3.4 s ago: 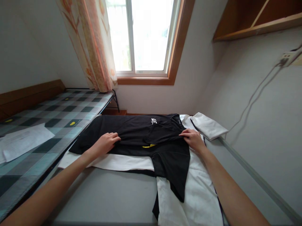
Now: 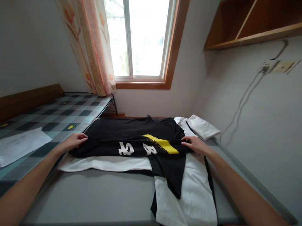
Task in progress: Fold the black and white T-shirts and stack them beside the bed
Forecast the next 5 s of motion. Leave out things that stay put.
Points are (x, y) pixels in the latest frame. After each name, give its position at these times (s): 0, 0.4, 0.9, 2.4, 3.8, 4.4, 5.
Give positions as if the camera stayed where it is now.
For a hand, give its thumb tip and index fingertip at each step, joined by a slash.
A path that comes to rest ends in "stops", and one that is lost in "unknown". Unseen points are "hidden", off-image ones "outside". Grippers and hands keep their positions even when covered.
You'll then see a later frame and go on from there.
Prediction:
left hand: (90, 138)/(88, 140) (112, 133)/(110, 134) (151, 133)/(147, 138) (109, 142)/(106, 142) (114, 136)/(115, 132) (125, 141)/(124, 132) unknown
right hand: (181, 143)/(180, 142) (184, 142)/(185, 144) (184, 143)/(184, 143) (173, 141)/(173, 143) (164, 146)/(163, 137) (171, 145)/(170, 136) (170, 147)/(168, 138)

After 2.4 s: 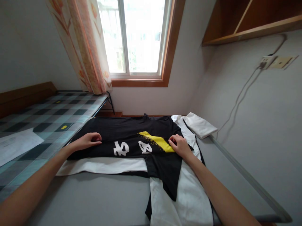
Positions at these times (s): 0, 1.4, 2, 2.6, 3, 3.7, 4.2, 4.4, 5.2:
left hand: (103, 143)/(100, 142) (108, 136)/(110, 132) (120, 141)/(119, 131) unknown
right hand: (169, 140)/(169, 142) (160, 145)/(160, 137) (168, 144)/(167, 135) (166, 146)/(165, 137) (166, 146)/(164, 137) (189, 151)/(183, 147) (189, 147)/(185, 144) stops

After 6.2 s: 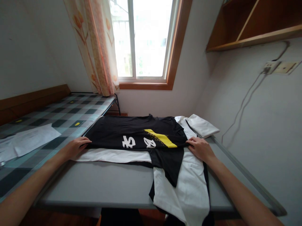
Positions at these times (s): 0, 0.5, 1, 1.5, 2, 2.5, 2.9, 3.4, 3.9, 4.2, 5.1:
black printed T-shirt: (142, 136) (140, 137) (139, 142) stops
left hand: (88, 144)/(92, 145) (81, 147)/(82, 148) (111, 139)/(111, 139) (147, 130)/(148, 127) (146, 129)/(148, 127) (146, 128)/(148, 127) (146, 129)/(148, 127) (146, 127)/(147, 125) (151, 121)/(152, 123) (153, 121)/(151, 119) (148, 125)/(151, 119)
right hand: (190, 145)/(187, 143) (195, 147)/(191, 147) (184, 143)/(183, 145) (164, 124)/(164, 126) (156, 116)/(157, 117) (155, 115)/(155, 115) (162, 110)/(160, 112) (169, 130)/(168, 131) (172, 128)/(172, 124) (174, 122)/(173, 120) (167, 125)/(169, 119)

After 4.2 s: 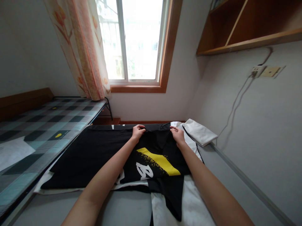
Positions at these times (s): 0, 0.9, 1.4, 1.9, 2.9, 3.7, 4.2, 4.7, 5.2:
left hand: (147, 129)/(146, 127) (143, 134)/(145, 127) (144, 131)/(145, 129) (142, 130)/(143, 127) (142, 132)/(145, 130) (142, 135)/(144, 132) (148, 137)/(150, 136) (142, 132)/(144, 130) (142, 132)/(144, 130)
right hand: (170, 129)/(169, 127) (163, 134)/(164, 127) (162, 139)/(162, 134) (168, 132)/(167, 128) (164, 134)/(165, 130) (161, 143)/(162, 145) (156, 139)/(154, 134) (160, 136)/(160, 132) (163, 134)/(162, 133)

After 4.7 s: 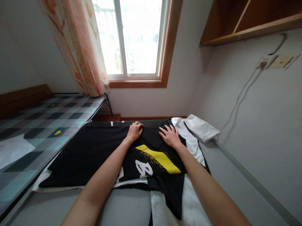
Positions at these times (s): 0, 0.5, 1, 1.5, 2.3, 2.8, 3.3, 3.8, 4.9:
left hand: (142, 128)/(143, 127) (142, 128)/(143, 126) (142, 128)/(144, 126) (141, 129)/(144, 126) (149, 133)/(151, 133) (144, 129)/(142, 126) (117, 127)/(116, 126) (87, 130)/(93, 126) (65, 139)/(70, 137)

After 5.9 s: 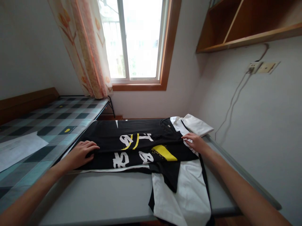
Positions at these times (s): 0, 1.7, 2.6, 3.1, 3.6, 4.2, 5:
left hand: (93, 154)/(99, 150) (70, 152)/(73, 154) (81, 157)/(85, 157) (112, 142)/(114, 138) (112, 141)/(113, 137) (97, 138)/(93, 140) (94, 138)/(91, 140)
right hand: (185, 140)/(181, 139) (183, 141)/(181, 141) (183, 142)/(179, 141) (158, 138)/(156, 134) (161, 141)/(161, 135) (178, 135)/(184, 139) (178, 136)/(180, 133)

